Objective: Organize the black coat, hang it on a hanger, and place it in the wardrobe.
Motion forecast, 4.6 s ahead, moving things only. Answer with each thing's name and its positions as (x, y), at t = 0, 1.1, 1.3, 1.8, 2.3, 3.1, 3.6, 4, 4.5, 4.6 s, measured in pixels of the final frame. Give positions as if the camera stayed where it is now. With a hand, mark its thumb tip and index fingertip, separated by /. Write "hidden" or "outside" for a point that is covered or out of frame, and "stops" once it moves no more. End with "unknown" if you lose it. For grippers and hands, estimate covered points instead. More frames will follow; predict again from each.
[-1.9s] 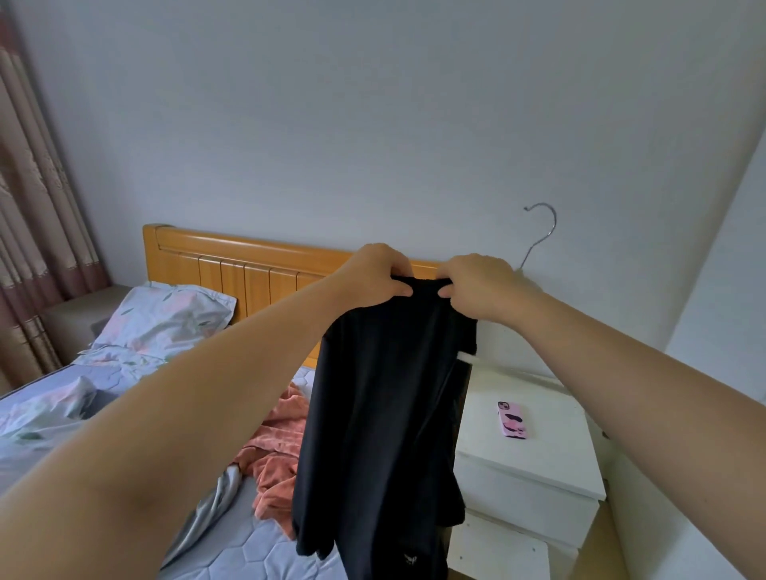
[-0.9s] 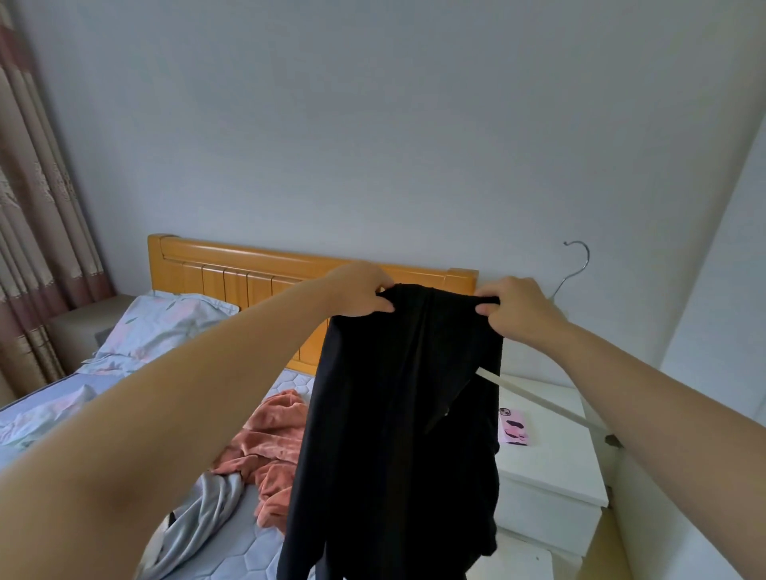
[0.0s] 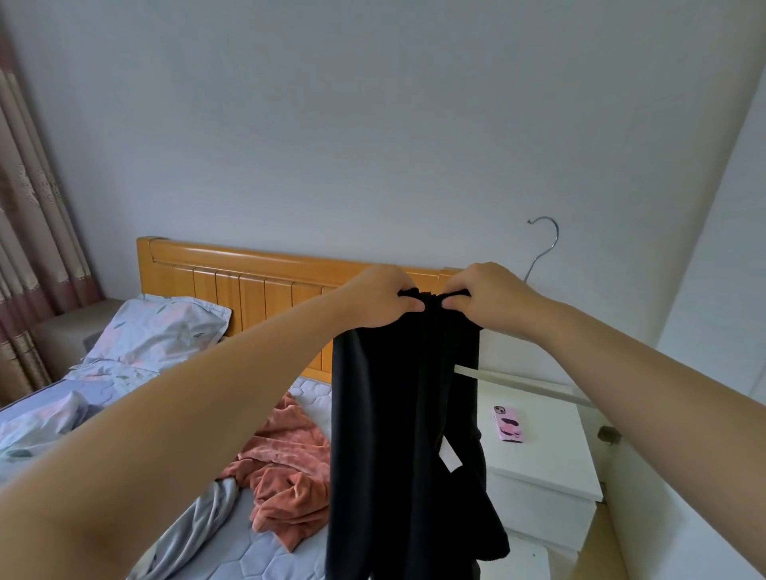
black zip-up coat: (409, 437) (400, 421) (383, 413) (380, 403) (382, 412) (380, 442) (377, 449) (390, 439) (400, 440) (394, 438)
white hanger with metal hook: (517, 347) (472, 335) (454, 302) (451, 287) (388, 265) (370, 340) (392, 346) (398, 332) (402, 320) (400, 316)
left hand: (422, 298)/(402, 310) (395, 310)/(385, 326) (386, 295)/(372, 312) (396, 281)/(390, 295) (349, 280)/(353, 296) (322, 335)/(314, 344) (345, 333)/(335, 345) (352, 331)/(337, 343) (360, 327)/(354, 338) (358, 324)/(353, 335)
right hand: (442, 298)/(440, 313) (459, 278)/(456, 291) (493, 337)/(490, 357) (441, 353)/(450, 333) (447, 360)/(447, 358) (503, 321)/(499, 329) (467, 304)/(470, 312) (465, 239)/(465, 242) (458, 297)/(439, 300) (448, 316)/(448, 328)

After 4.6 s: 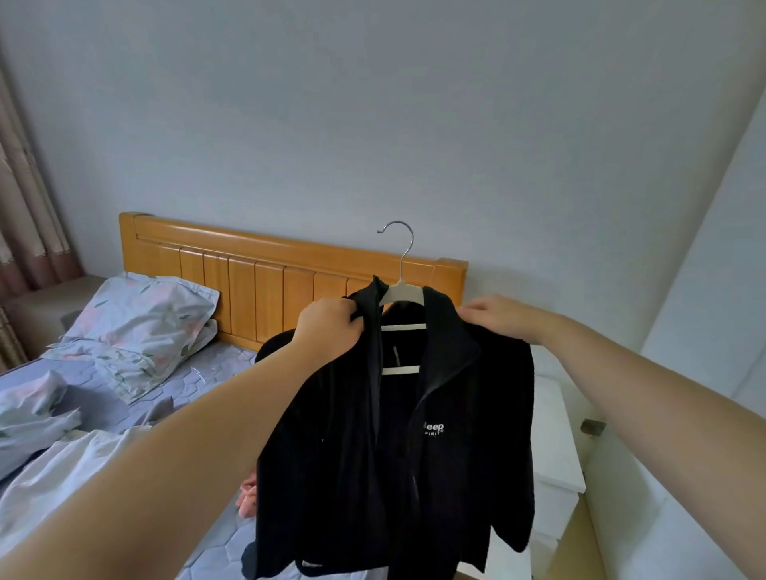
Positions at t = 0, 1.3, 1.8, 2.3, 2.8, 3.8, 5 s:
black zip-up coat: (393, 433) (419, 442) (407, 433) (383, 396) (402, 396) (427, 420) (412, 395)
white hanger with metal hook: (402, 309) (408, 324) (414, 293) (412, 283) (416, 253) (446, 259) (400, 238)
left hand: (358, 315)/(353, 326) (366, 340)/(365, 326) (372, 304)/(369, 308) (362, 286)/(361, 285) (362, 252)/(362, 251) (399, 260)/(394, 260) (360, 251)/(358, 254)
right hand: (453, 310)/(451, 322) (467, 326)/(468, 335) (479, 272)/(479, 286) (484, 227)/(476, 233) (471, 264)/(467, 270) (487, 261)/(478, 261) (526, 324)/(529, 332)

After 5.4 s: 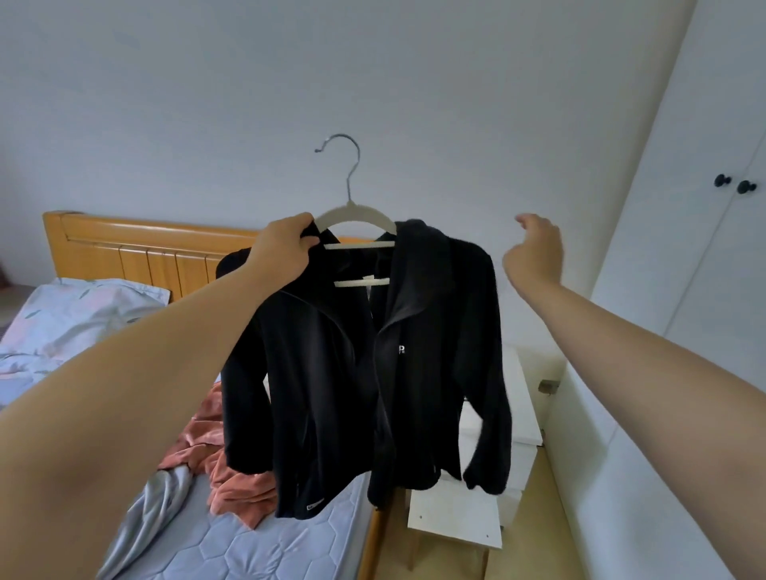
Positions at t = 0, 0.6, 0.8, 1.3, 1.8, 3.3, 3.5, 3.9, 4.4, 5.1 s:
black zip-up coat: (365, 365) (387, 399) (403, 395) (438, 363) (452, 381) (688, 437) (687, 449) (714, 484) (716, 500) outside
white hanger with metal hook: (354, 227) (385, 247) (403, 244) (460, 222) (458, 255) (747, 346) outside outside outside hidden
left hand: (311, 233)/(308, 236) (328, 283)/(295, 285) (333, 272)/(336, 282) (347, 312)/(350, 322) (361, 281)/(352, 257) (658, 309)/(665, 315) (675, 320)/(682, 325) (715, 344)/(734, 342) outside outside
right hand: (524, 250)/(521, 221) (425, 254)/(427, 258) (444, 251)/(447, 259) (499, 244)/(502, 259) (500, 269)/(499, 282) (733, 375)/(744, 378) outside outside outside unknown

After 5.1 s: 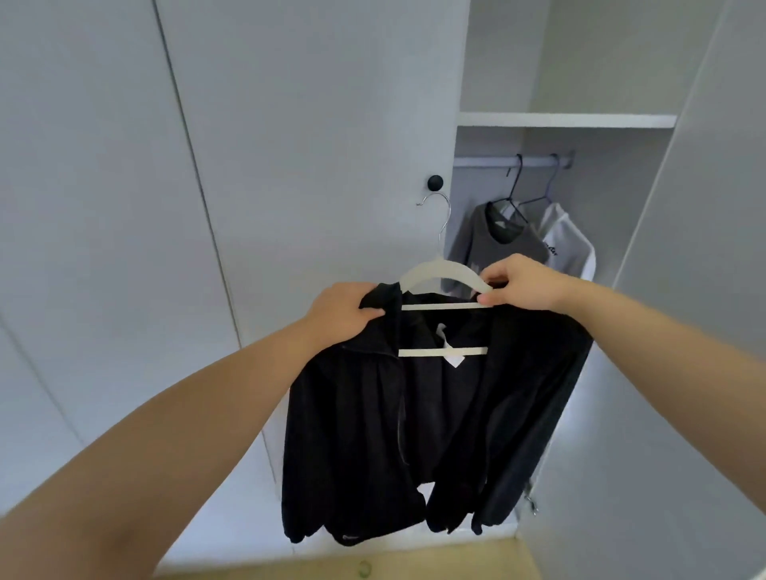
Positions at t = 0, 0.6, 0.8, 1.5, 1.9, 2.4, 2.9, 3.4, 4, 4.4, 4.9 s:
black zip-up coat: (425, 407) (576, 381) (560, 355) (510, 271) (504, 272) (495, 271) (492, 283) (512, 286) hidden hidden hidden
white hanger with metal hook: (443, 285) (567, 259) (552, 248) (502, 189) (485, 198) (484, 200) (484, 202) (484, 202) hidden hidden hidden
left hand: (381, 308)/(387, 297) (514, 267)/(508, 261) (508, 255)/(499, 238) (461, 189)/(459, 152) (458, 191)/(463, 152) (461, 191)/(463, 151) (471, 209)/(465, 198) (470, 291)/(473, 287) outside unknown
right hand: (474, 298)/(470, 299) (605, 279)/(604, 279) (576, 267)/(582, 268) (523, 203)/(519, 201) (497, 208)/(501, 207) (485, 225)/(490, 229) (503, 217)/(502, 227) (496, 287)/(491, 282) outside outside outside

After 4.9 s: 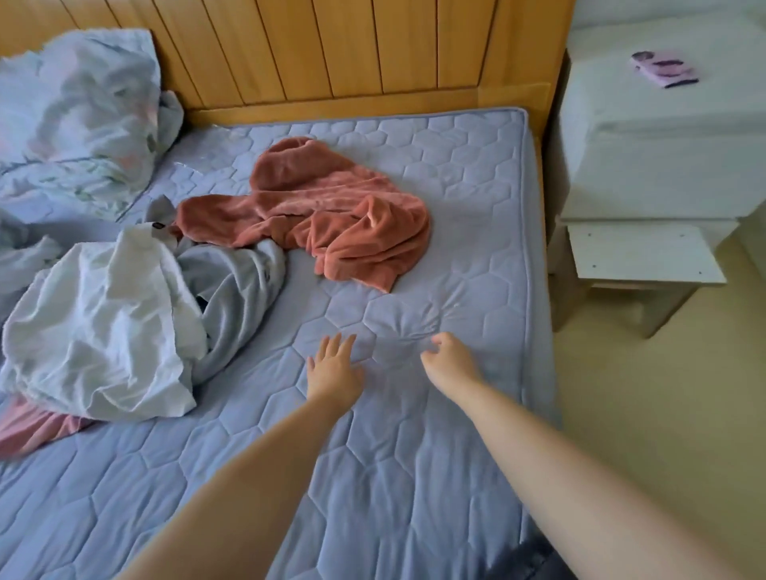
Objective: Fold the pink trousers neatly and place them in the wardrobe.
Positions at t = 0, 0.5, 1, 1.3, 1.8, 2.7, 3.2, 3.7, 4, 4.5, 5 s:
pink fleece trousers: (323, 215) (323, 215) (333, 215) (332, 230) (349, 272) (343, 294) (400, 248) hidden hidden hidden hidden
left hand: (357, 363)/(350, 331) (353, 366)/(342, 334) (350, 367)/(340, 333) (349, 367)/(329, 331) (409, 421)/(406, 398) (395, 428)/(410, 422) unknown
right hand: (426, 350)/(434, 338) (392, 372)/(411, 336) (390, 296)/(385, 290) (426, 357)/(416, 351) (442, 434)/(447, 442) (475, 419)/(463, 418) unknown

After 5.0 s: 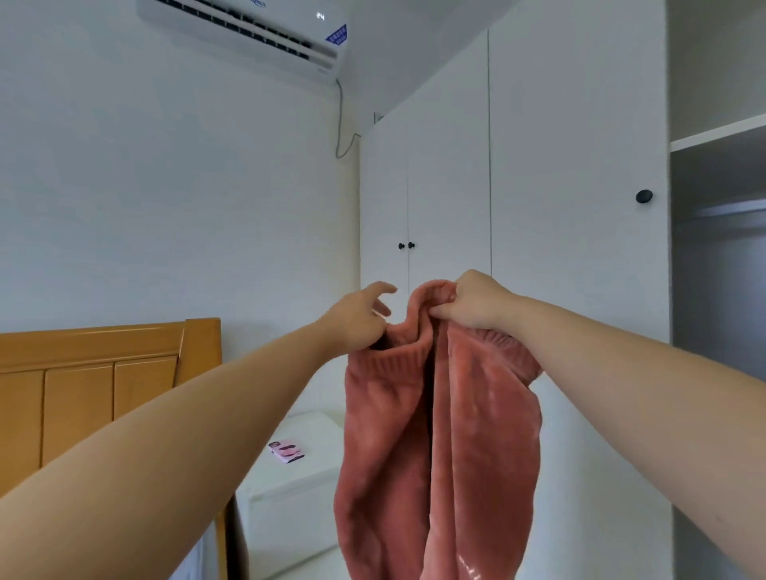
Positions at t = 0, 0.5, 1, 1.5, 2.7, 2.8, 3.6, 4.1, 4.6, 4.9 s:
pink fleece trousers: (440, 437) (462, 466) (422, 502) (415, 490) outside outside outside outside outside outside
left hand: (374, 319)/(398, 292) (358, 347)/(367, 346) (307, 347)/(320, 348) (278, 322)/(276, 307) outside outside outside outside outside outside
right hand: (429, 311)/(451, 314) (466, 340)/(469, 334) (528, 345)/(520, 347) (479, 305)/(490, 300) (93, 198)/(119, 203) (87, 281)/(109, 281) outside outside/(126, 541) outside outside

